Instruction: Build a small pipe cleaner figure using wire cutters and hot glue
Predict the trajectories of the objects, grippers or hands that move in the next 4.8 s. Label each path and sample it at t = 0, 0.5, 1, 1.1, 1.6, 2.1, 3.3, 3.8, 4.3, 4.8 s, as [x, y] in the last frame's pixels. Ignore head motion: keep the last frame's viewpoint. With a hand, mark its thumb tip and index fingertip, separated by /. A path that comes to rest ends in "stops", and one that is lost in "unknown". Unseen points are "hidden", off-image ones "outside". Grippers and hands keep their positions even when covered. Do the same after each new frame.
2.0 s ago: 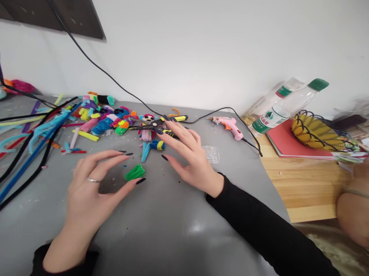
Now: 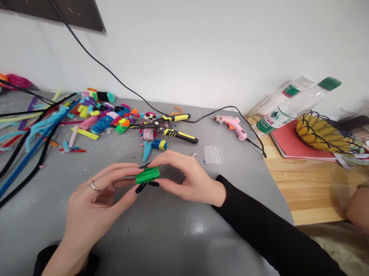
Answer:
blue pipe cleaner bundle with yellow band: [159, 144] [159, 144] [159, 144] [159, 144] [159, 144] [159, 144] [148, 163] [144, 170] [145, 173] [145, 174]
left hand: [136, 183]/[143, 173] [135, 183]/[143, 174] [137, 182]/[143, 176] [137, 182]/[144, 176] [137, 182]/[145, 178] [136, 181]/[143, 177] [137, 174]/[139, 159] [135, 176]/[141, 166] [133, 176]/[141, 172] [132, 176]/[140, 173]
right hand: [152, 181]/[146, 171] [154, 181]/[146, 172] [155, 179]/[148, 175] [155, 178]/[149, 175] [155, 180]/[150, 177] [154, 179]/[148, 174] [159, 165]/[154, 158] [153, 175]/[147, 167] [151, 178]/[149, 171] [151, 177]/[149, 171]

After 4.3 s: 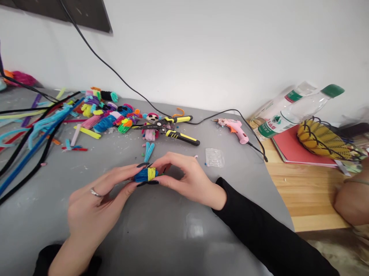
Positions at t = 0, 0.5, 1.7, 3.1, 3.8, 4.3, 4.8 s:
blue pipe cleaner bundle with yellow band: [146, 175] [147, 176] [165, 155] [165, 152] [161, 160] stops
left hand: [134, 176]/[142, 173] [133, 177]/[141, 174] [137, 174]/[141, 166] [136, 175]/[140, 166] [131, 175]/[136, 169] unknown
right hand: [152, 179]/[150, 173] [152, 179]/[150, 172] [166, 165]/[169, 153] [164, 162]/[167, 144] [159, 166]/[161, 154] [158, 169]/[155, 164] [158, 170]/[156, 160]

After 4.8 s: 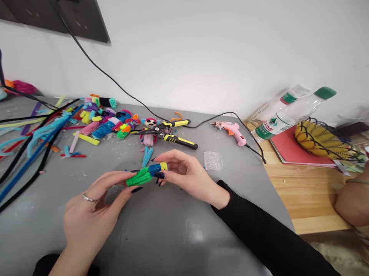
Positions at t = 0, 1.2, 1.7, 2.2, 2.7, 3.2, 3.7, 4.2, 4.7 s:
green folded pipe cleaner bundle: [140, 178] [143, 180] [143, 182] [144, 183] [145, 186] [147, 188] [146, 188] [147, 187] [152, 186]
left hand: [129, 181]/[131, 176] [136, 183]/[139, 177] [139, 184]/[141, 179] [141, 187]/[139, 181] [146, 188]/[134, 178] [151, 193]/[146, 178] [148, 192]/[144, 176] [146, 190]/[143, 176] [151, 187]/[155, 181]
right hand: [156, 175]/[154, 164] [158, 169]/[162, 159] [155, 176]/[161, 163] [156, 173]/[161, 165] [154, 175]/[158, 166] [153, 178]/[157, 167] [156, 176]/[150, 165] [159, 169]/[151, 162] [166, 159]/[161, 154]

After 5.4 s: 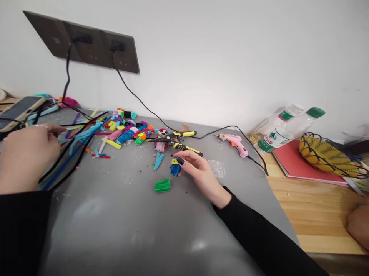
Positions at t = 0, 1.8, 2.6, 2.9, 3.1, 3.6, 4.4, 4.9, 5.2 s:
blue pipe cleaner bundle with yellow band: [175, 166] [176, 162] [185, 157] [169, 149] [169, 150] [172, 151] [174, 157] [174, 161] [175, 161]
long pale yellow pipe cleaner: hidden hidden [194, 191] [205, 185] [216, 202] [218, 212] [219, 216] [218, 211] [219, 210]
right hand: [176, 161]/[174, 158] [177, 165]/[176, 156] [189, 151]/[186, 151] [196, 146]/[195, 133] [189, 154]/[187, 142] [181, 161]/[187, 171] [181, 161]/[184, 172] [177, 163]/[181, 166] [176, 164]/[181, 167]

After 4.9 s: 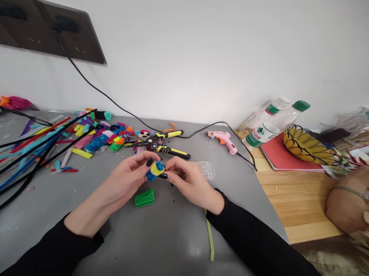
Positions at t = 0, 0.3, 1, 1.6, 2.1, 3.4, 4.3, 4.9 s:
blue pipe cleaner bundle with yellow band: [155, 170] [156, 171] [160, 166] [159, 162] [157, 167] [160, 167] [161, 163] [161, 164]
long pale yellow pipe cleaner: [208, 225] [208, 225] [209, 226] [209, 227] [200, 217] [202, 218] [195, 213] [197, 208]
left hand: [157, 158]/[157, 159] [161, 160]/[159, 163] [159, 157]/[156, 165] [165, 162]/[162, 162] [160, 160]/[161, 169] [164, 158]/[158, 165] [165, 159]/[161, 170] [166, 160]/[163, 172]
right hand: [158, 174]/[165, 175] [157, 175]/[165, 176] [158, 172]/[165, 174] [167, 171]/[164, 172] [168, 167]/[168, 168] [160, 170]/[167, 170] [165, 167]/[167, 168] [164, 165]/[169, 165]

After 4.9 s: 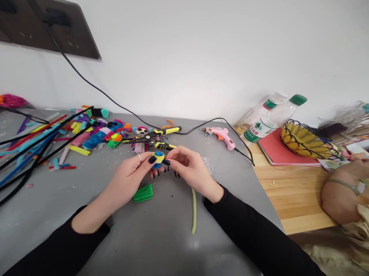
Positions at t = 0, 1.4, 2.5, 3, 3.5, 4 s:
left hand: [163, 155]/[160, 168] [161, 157]/[159, 149] [162, 159]/[160, 153] [163, 157]/[156, 152] [157, 151]/[155, 152] [158, 157]/[156, 155]

